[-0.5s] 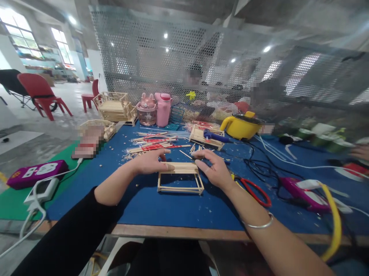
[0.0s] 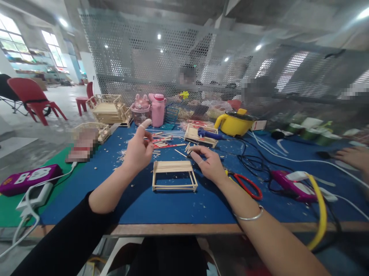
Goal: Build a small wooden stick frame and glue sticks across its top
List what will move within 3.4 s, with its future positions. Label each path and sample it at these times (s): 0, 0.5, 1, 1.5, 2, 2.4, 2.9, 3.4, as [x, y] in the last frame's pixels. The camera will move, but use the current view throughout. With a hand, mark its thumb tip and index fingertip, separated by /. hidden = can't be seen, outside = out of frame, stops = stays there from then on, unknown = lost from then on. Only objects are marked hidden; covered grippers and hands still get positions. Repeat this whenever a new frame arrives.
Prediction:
short wooden stick: [190, 150] [196, 145] [198, 145] [190, 148] [196, 148] [195, 147] [197, 150] [188, 152]
left hand: [150, 144]/[150, 121] [176, 158]/[183, 139] [205, 205]/[183, 164] [205, 204]/[178, 163] [141, 142]/[138, 140] [137, 146]/[135, 144] [163, 145]/[161, 148] [182, 155]/[181, 155]
right hand: [191, 153]/[188, 151] [198, 149]/[194, 147] [202, 148]/[197, 147] [190, 156]/[186, 148] [199, 147]/[195, 145] [197, 149]/[193, 147] [198, 149]/[194, 150] [188, 157]/[184, 156]

